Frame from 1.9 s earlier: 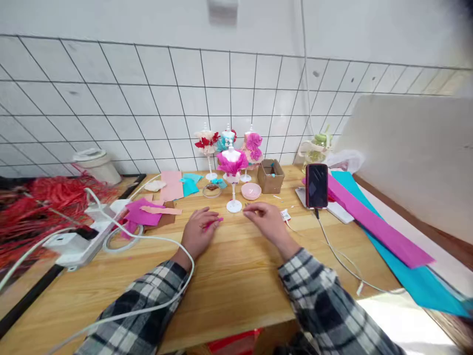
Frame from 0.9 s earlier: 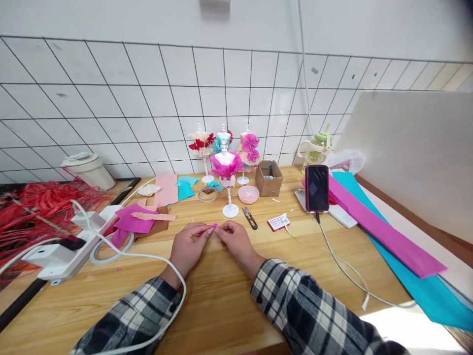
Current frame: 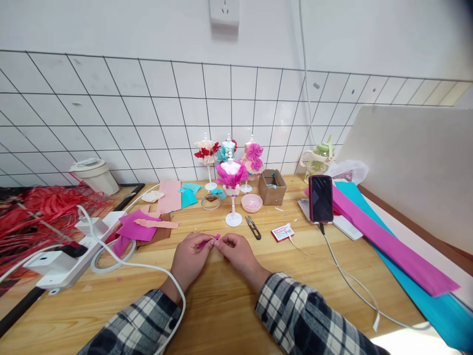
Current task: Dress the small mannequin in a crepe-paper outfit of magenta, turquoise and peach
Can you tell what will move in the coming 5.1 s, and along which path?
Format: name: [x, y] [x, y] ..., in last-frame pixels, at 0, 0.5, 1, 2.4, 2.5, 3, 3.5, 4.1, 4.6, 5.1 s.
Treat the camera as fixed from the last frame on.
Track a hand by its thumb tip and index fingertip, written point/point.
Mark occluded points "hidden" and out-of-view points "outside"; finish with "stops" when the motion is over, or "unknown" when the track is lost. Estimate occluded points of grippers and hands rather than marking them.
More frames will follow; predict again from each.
small pleated magenta crepe-paper piece: [212, 240] [214, 241] [217, 243] [213, 245] [211, 240] [220, 256] [209, 251] [216, 251] [207, 254] [208, 252]
left hand: [213, 240]/[215, 241] [216, 243]/[217, 246] [219, 246]/[220, 248] [219, 246]/[220, 248] [214, 240]/[216, 240] [219, 255]/[222, 257] [217, 250]/[217, 253] [222, 255]/[222, 255] [218, 254]/[220, 255] [219, 251]/[220, 254]
right hand: [214, 242]/[218, 249] [217, 242]/[216, 256] [219, 242]/[218, 255] [224, 252]/[223, 239] [221, 250]/[222, 237] [226, 254]/[224, 255] [219, 252]/[223, 250] [222, 248]/[223, 244] [220, 255]/[213, 242] [220, 252]/[218, 251]

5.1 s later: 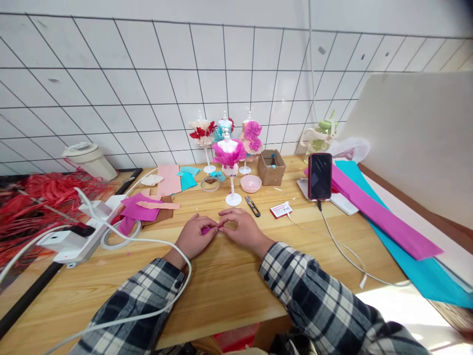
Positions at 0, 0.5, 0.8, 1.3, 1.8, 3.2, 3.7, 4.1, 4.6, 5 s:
small pleated magenta crepe-paper piece: [208, 229] [207, 230] [207, 230] [208, 231] [213, 225] [212, 217] [219, 223] [220, 218] [217, 214] [225, 221]
left hand: [218, 228]/[219, 231] [217, 227]/[218, 228] [217, 227]/[218, 229] [217, 228]/[218, 231] [219, 222]/[221, 224] [211, 220]/[215, 216] [217, 226]/[215, 230] [214, 221]/[214, 222] [220, 225]/[219, 219] [223, 232]/[223, 229]
right hand: [219, 229]/[217, 228] [220, 224]/[219, 220] [220, 226]/[219, 223] [220, 226]/[219, 217] [220, 223]/[219, 223] [224, 223]/[224, 215] [220, 224]/[221, 220] [223, 219]/[224, 216] [226, 218]/[225, 218] [220, 227]/[220, 215]

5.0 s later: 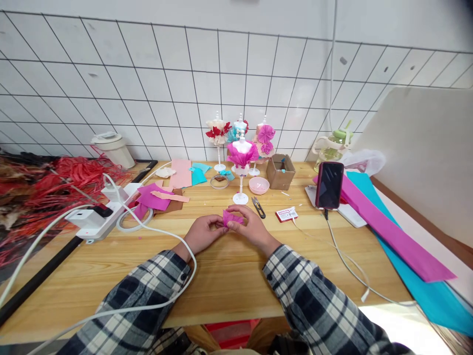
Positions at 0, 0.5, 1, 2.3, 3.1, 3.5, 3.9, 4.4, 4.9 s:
small pleated magenta crepe-paper piece: [232, 218] [232, 223] [226, 210] [228, 208] [230, 220] [227, 216] [223, 209] [222, 208] [229, 220]
left hand: [229, 229]/[229, 226] [227, 230]/[227, 227] [222, 219]/[218, 206] [221, 217]/[214, 207] [228, 230]/[228, 226] [226, 226]/[226, 225] [219, 218]/[221, 216] [217, 217]/[216, 216] [226, 228]/[224, 228]
right hand: [228, 223]/[228, 212] [235, 213]/[231, 208] [234, 215]/[240, 198] [228, 219]/[231, 218] [230, 218]/[230, 218] [233, 217]/[234, 205] [231, 218]/[230, 209] [230, 218]/[230, 218] [231, 217]/[230, 216]

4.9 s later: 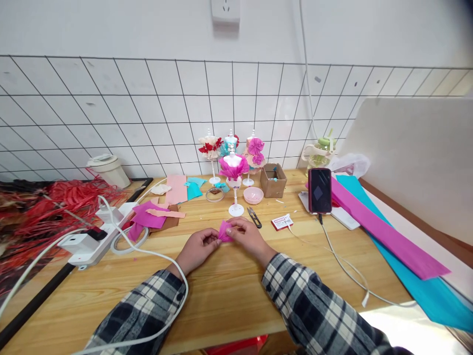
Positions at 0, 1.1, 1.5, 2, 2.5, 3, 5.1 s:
small white strip of tape: [365, 299] [365, 299] [365, 299] [365, 299] [365, 299] [312, 266] [216, 218]
left hand: [223, 241]/[222, 240] [216, 231]/[216, 235] [222, 237]/[222, 239] [238, 257]/[239, 260] [276, 253]/[277, 258] [273, 253]/[278, 242] [206, 220]/[221, 218]
right hand: [227, 229]/[227, 228] [235, 224]/[234, 218] [298, 208]/[296, 208] [300, 217]/[301, 209] [382, 290]/[364, 278] [323, 264]/[321, 266] unknown

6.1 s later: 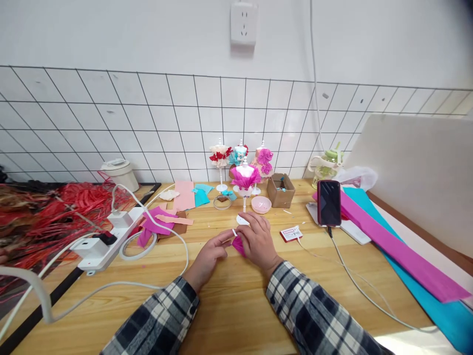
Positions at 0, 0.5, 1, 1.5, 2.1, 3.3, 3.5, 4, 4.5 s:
small pleated magenta crepe-paper piece: [239, 244] [239, 244] [240, 236] [230, 241] [227, 240] [241, 240] [240, 239] [241, 243] [242, 244]
left hand: [225, 257]/[237, 232] [232, 246]/[238, 239] [235, 242]/[236, 245] [231, 239]/[231, 241] [229, 239]/[230, 242] [231, 242]/[232, 246] [232, 244]/[234, 247] [230, 243]/[233, 246] [226, 236]/[231, 238]
right hand: [241, 235]/[236, 231] [240, 232]/[239, 232] [236, 237]/[234, 236] [235, 238]/[230, 236] [232, 241]/[225, 239] [233, 241]/[232, 240] [234, 240]/[233, 241] [251, 226]/[254, 228] [292, 185]/[289, 180]

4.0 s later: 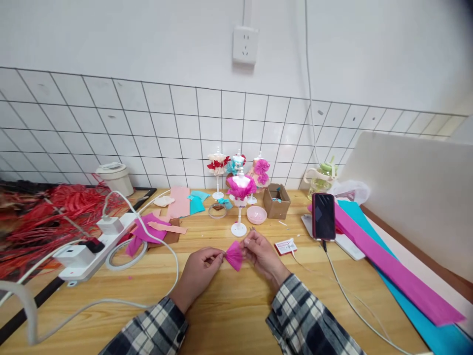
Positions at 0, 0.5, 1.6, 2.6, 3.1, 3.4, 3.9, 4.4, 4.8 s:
small pleated magenta crepe-paper piece: [234, 255] [234, 256] [235, 258] [237, 257] [221, 232] [220, 231] [227, 236] [226, 237] [223, 235]
left hand: [223, 255]/[227, 258] [220, 248]/[225, 249] [228, 254]/[230, 254] [225, 252]/[224, 248] [216, 242]/[216, 243] [213, 242]/[214, 241] [217, 246]/[215, 242] [216, 245]/[214, 241] [217, 248]/[210, 240]
right hand: [246, 239]/[248, 240] [288, 198]/[286, 192] [232, 248]/[228, 250] [239, 249]/[240, 222] [244, 248]/[245, 224] [230, 258]/[224, 245] [229, 260]/[219, 247] [231, 260]/[219, 246] [232, 257]/[224, 239]

